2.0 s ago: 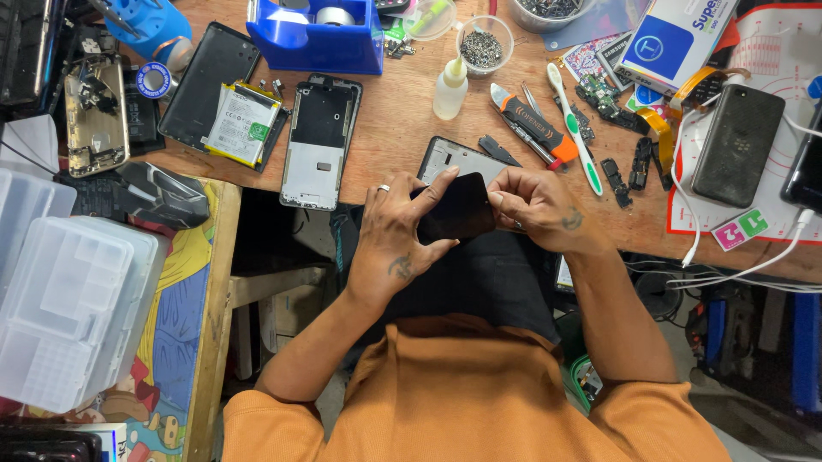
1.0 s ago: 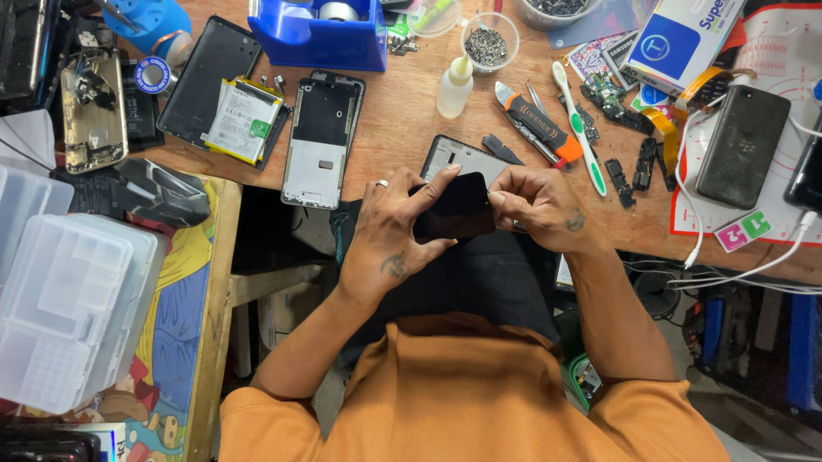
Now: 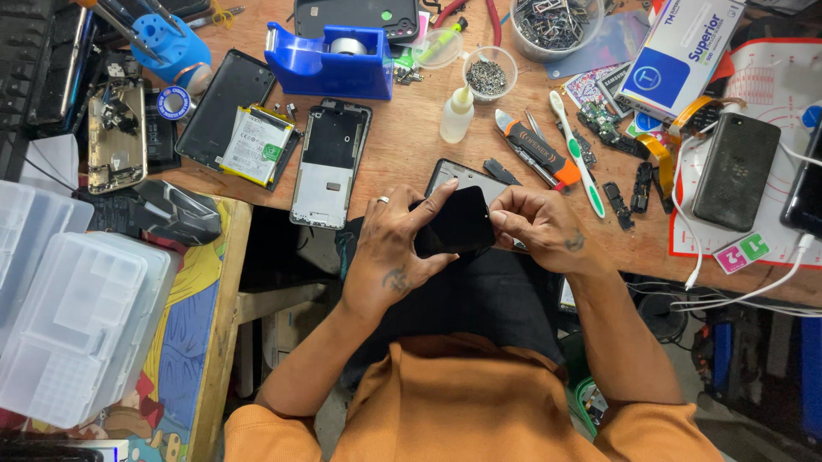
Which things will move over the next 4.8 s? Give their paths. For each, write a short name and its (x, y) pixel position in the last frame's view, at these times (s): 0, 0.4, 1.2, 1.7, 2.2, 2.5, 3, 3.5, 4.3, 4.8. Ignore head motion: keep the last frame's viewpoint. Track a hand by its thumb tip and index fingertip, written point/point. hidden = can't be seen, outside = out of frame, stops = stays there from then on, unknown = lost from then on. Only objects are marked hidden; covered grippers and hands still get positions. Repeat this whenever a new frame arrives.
black phone display panel with orange flex cable: (452, 223) (450, 222) (449, 223) (451, 227) (416, 211) (402, 216) (393, 216) (427, 219) (690, 372) (686, 429)
left hand: (452, 262)/(455, 178) (450, 261)/(453, 178) (451, 267)/(447, 175) (451, 269)/(453, 179) (446, 250)/(414, 159) (417, 220)/(399, 159) (351, 202)/(427, 189) (400, 207)/(436, 218) (636, 343)/(654, 342) (636, 331)/(676, 329)
right hand: (495, 217)/(492, 222) (491, 217)/(491, 221) (495, 217)/(487, 221) (495, 219)/(493, 227) (517, 215)/(516, 220) (515, 221)/(523, 217) (525, 205)/(517, 197) (460, 262)/(457, 244) (709, 382)/(724, 376) (718, 436)/(736, 441)

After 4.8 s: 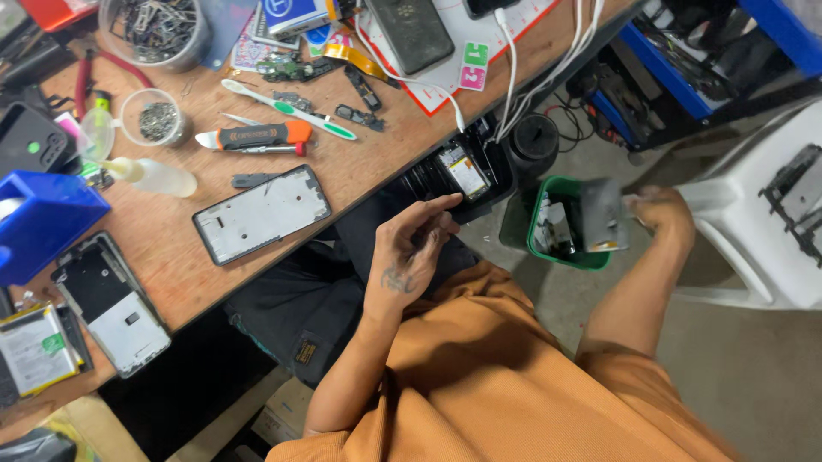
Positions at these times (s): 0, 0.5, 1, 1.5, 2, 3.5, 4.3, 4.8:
silver phone midframe with black rim: (262, 214) (262, 214) (262, 214) (287, 225) (290, 232) (268, 243) (274, 259) (257, 277)
left hand: (439, 227)/(457, 198) (337, 250)/(336, 226) (251, 289)/(242, 274) (235, 275)/(192, 258) (217, 268)/(172, 252) (181, 296)/(158, 277) (178, 318)/(159, 302) (234, 310)/(134, 295)
right hand: (623, 198)/(637, 189) (526, 157)/(530, 142) (314, 215)/(295, 191) (280, 204)/(264, 186) (268, 206)/(272, 200) (271, 272)/(236, 252) (302, 252)/(275, 202) (291, 272)/(262, 226)

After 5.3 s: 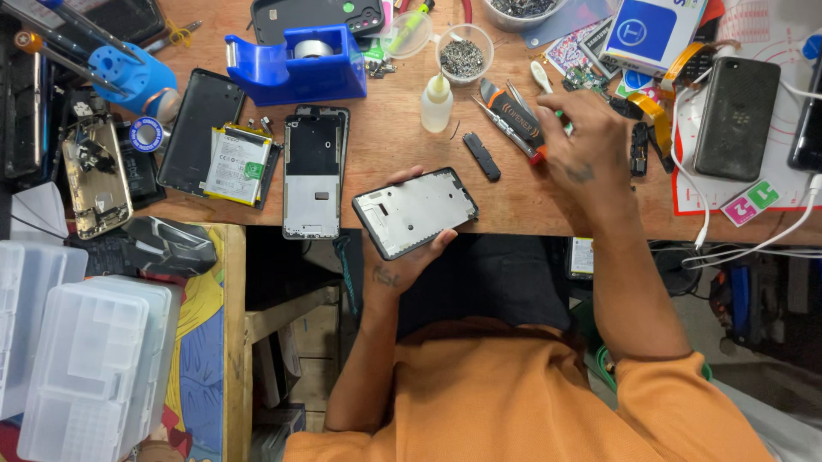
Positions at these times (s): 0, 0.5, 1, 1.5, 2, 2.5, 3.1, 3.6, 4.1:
silver phone midframe with black rim: (415, 212) (419, 210) (417, 210) (407, 216) (396, 231) (388, 238) (433, 267) (340, 241) (311, 179)
left hand: (458, 232)/(415, 177) (452, 233)/(415, 177) (447, 238)/(407, 178) (439, 244)/(398, 183) (425, 260)/(376, 199) (409, 265)/(358, 200) (451, 309)/(438, 243) (388, 245)/(303, 221) (345, 237)/(276, 225)
right hand: (541, 108)/(542, 97) (518, 76)/(527, 80) (518, 79)/(527, 84) (494, 181)/(503, 179) (466, 196)/(467, 216) (452, 211)/(455, 199) (407, 214)/(428, 216) (376, 222)/(386, 175) (330, 159)/(337, 111)

